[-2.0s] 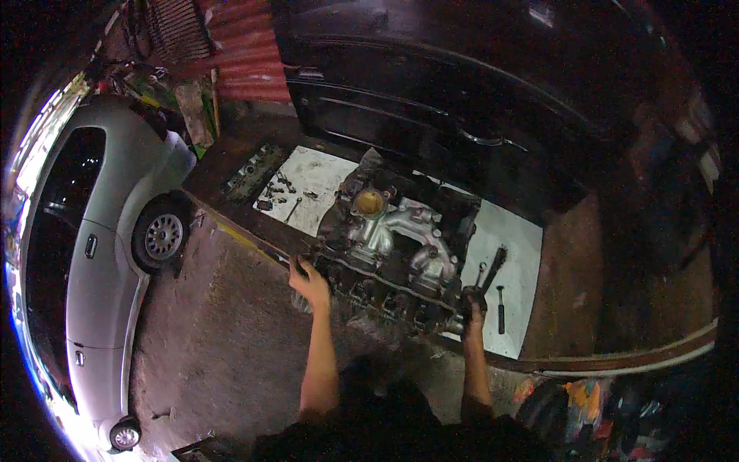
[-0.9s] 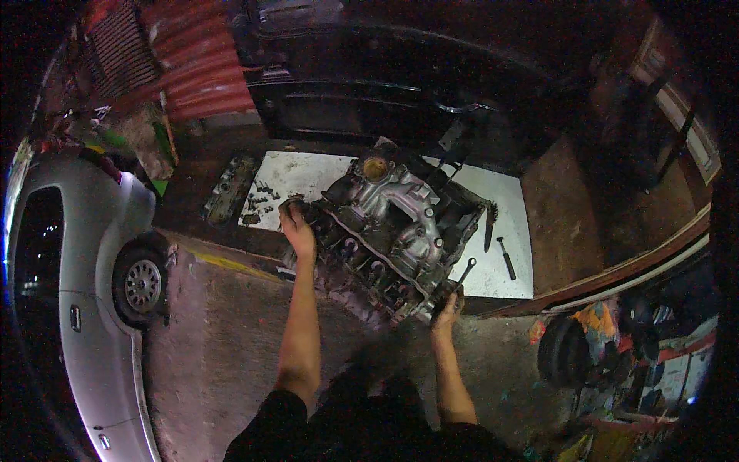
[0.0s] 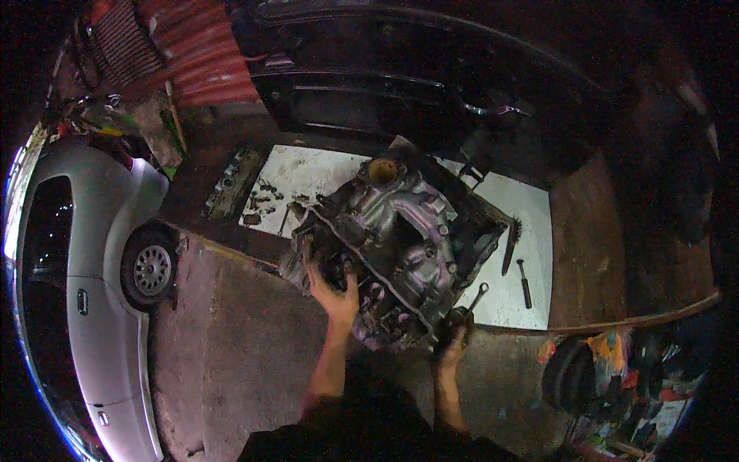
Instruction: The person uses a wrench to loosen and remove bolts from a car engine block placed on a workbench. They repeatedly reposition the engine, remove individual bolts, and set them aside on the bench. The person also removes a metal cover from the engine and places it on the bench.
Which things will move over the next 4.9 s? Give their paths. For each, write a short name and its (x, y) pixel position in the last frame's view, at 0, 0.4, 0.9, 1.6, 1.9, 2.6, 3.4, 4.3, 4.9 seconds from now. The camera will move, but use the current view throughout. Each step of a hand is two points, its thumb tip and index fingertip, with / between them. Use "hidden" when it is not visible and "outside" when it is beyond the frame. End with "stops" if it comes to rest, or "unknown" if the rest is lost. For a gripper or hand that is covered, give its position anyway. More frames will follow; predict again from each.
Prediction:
engine block with silver intake manifold: (395, 246) (388, 237) (376, 233) (384, 235) (386, 231) (378, 221) stops
silver wrench: (472, 306) (470, 305) hidden hidden hidden hidden (421, 282) (384, 323) (408, 313)
left hand: (346, 268)/(322, 250) (332, 244)/(310, 232) (324, 215)/(298, 201) (348, 260)/(325, 246) (342, 269)/(328, 252) (324, 234)/(311, 211) (336, 255)/(323, 235) (353, 321)/(336, 291) (361, 356)/(343, 337)
right hand: (462, 323)/(456, 318) (454, 323)/(449, 315) (422, 290)/(438, 288) (426, 294)/(445, 291) (424, 304)/(438, 299) (394, 271)/(419, 273) (388, 291)/(417, 277) (381, 333)/(387, 325) (415, 321)/(413, 311)

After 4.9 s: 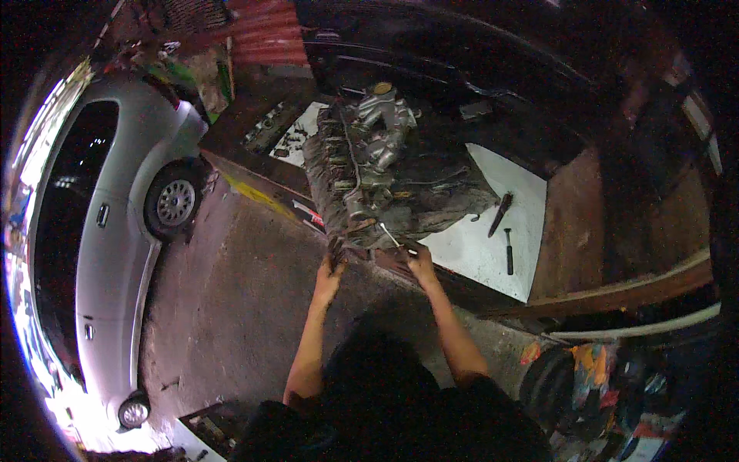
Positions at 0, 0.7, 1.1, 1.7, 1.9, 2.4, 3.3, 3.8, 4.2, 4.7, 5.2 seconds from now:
engine block with silver intake manifold: (390, 176) (390, 176) (390, 176) (390, 176) (390, 176) (390, 176) (390, 176) (395, 162) stops
silver wrench: (397, 243) (405, 219) (400, 216) (402, 209) (401, 207) (406, 209) (406, 206) (406, 210) (409, 217) (411, 212) (415, 200)
left hand: (346, 260)/(336, 243) (366, 237)/(355, 230) (371, 254)/(368, 247) (374, 259)/(372, 255) (372, 256)/(369, 253) (359, 238)/(351, 226) (363, 235)/(348, 210) (375, 219)/(346, 202) (368, 221)/(344, 205) (369, 222)/(339, 216) (374, 221)/(344, 211)
right hand: (402, 250)/(402, 244) (409, 221)/(405, 216) (402, 216)/(401, 213) (406, 211)/(406, 205) (409, 209)/(408, 203) (413, 225)/(413, 207) (422, 215)/(420, 199) (408, 210)/(423, 208) (423, 207)/(415, 217) (421, 201)/(418, 206) (411, 195)/(402, 207)

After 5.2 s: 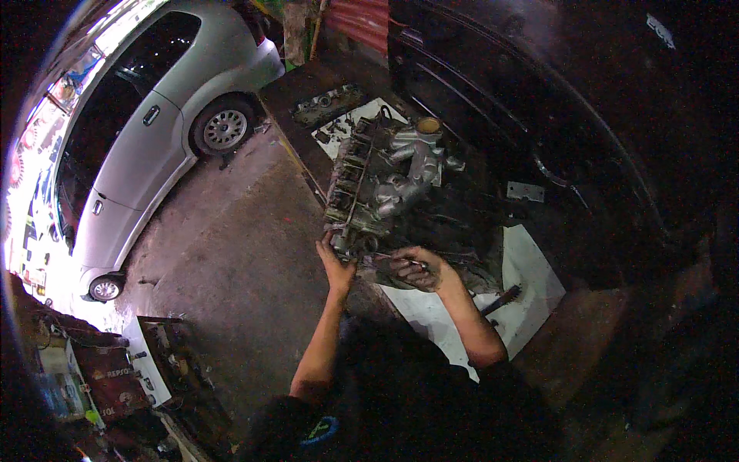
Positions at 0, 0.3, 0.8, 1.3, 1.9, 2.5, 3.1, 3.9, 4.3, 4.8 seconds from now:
silver wrench: (400, 260) (395, 274) (396, 267) (390, 266) (398, 255) (395, 268) (385, 285) (390, 277) (393, 270) (399, 270)
left hand: (358, 254)/(333, 232) (359, 265)/(342, 253) (367, 257)/(362, 250) (365, 256)/(359, 248) (365, 257)/(364, 249) (363, 260)/(359, 252) (364, 260)/(361, 253) stops
right hand: (398, 254)/(383, 261) (407, 273)/(396, 278) (402, 277)/(405, 267) (394, 272)/(394, 270) (408, 260)/(412, 255) (422, 281)/(419, 278) (399, 285)/(395, 280) (402, 285)/(399, 278) (395, 271)/(396, 266) (425, 285)/(424, 280)

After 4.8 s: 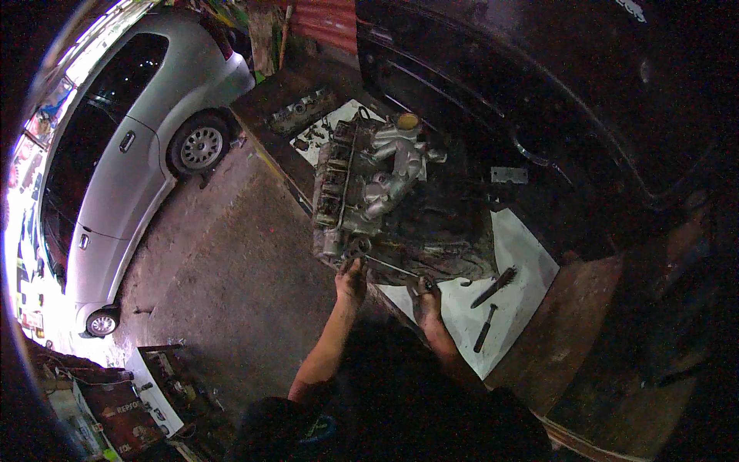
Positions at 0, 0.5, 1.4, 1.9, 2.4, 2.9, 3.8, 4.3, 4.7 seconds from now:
silver wrench: (393, 267) (381, 281) (380, 278) (380, 278) (380, 282) (397, 260) (387, 273) (380, 282) (378, 285)
right hand: (421, 279)/(419, 274) (393, 281)/(383, 276) (394, 277)/(387, 277) (394, 275)/(384, 278) (390, 277)/(384, 278) (419, 263)/(420, 262) (412, 277)/(406, 271) (399, 273)/(387, 268) (392, 280)/(381, 274)

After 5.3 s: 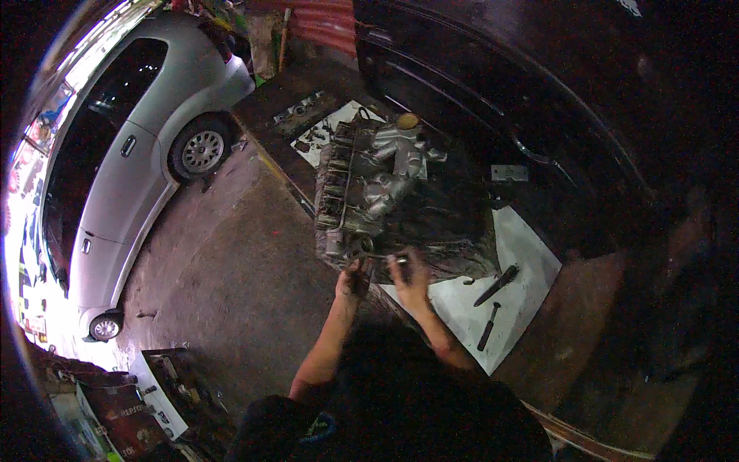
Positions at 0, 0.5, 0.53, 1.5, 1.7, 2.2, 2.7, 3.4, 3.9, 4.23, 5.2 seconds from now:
silver wrench: (389, 259) (395, 266) (394, 266) (378, 282) (379, 282) (386, 274) (376, 285) (396, 257) (387, 272) (390, 272) (397, 256)
right hand: (392, 262)/(396, 257) (423, 274)/(418, 271) (422, 276)/(416, 272) (392, 278)/(381, 273) (395, 284)/(383, 280) (404, 281)/(400, 273) (380, 286)/(381, 277) (410, 265)/(412, 259) (402, 286)/(402, 279) (415, 279)/(410, 273) (420, 260)/(419, 256)

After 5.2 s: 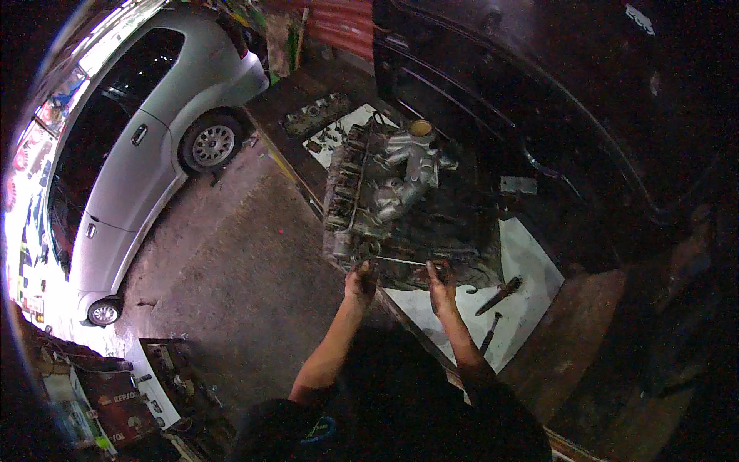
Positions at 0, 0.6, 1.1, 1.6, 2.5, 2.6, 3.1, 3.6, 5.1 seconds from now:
silver wrench: (403, 261) (391, 272) (390, 282) (387, 286) (392, 275) (395, 270) (377, 282) (394, 276) (378, 294)
right hand: (426, 266)/(425, 262) (412, 285)/(414, 277) (412, 287)/(408, 280) (403, 292)/(393, 287) (412, 278)/(404, 276) (419, 271)/(414, 270) (377, 284)/(378, 275) (422, 290)/(418, 286) (377, 298)/(379, 289)

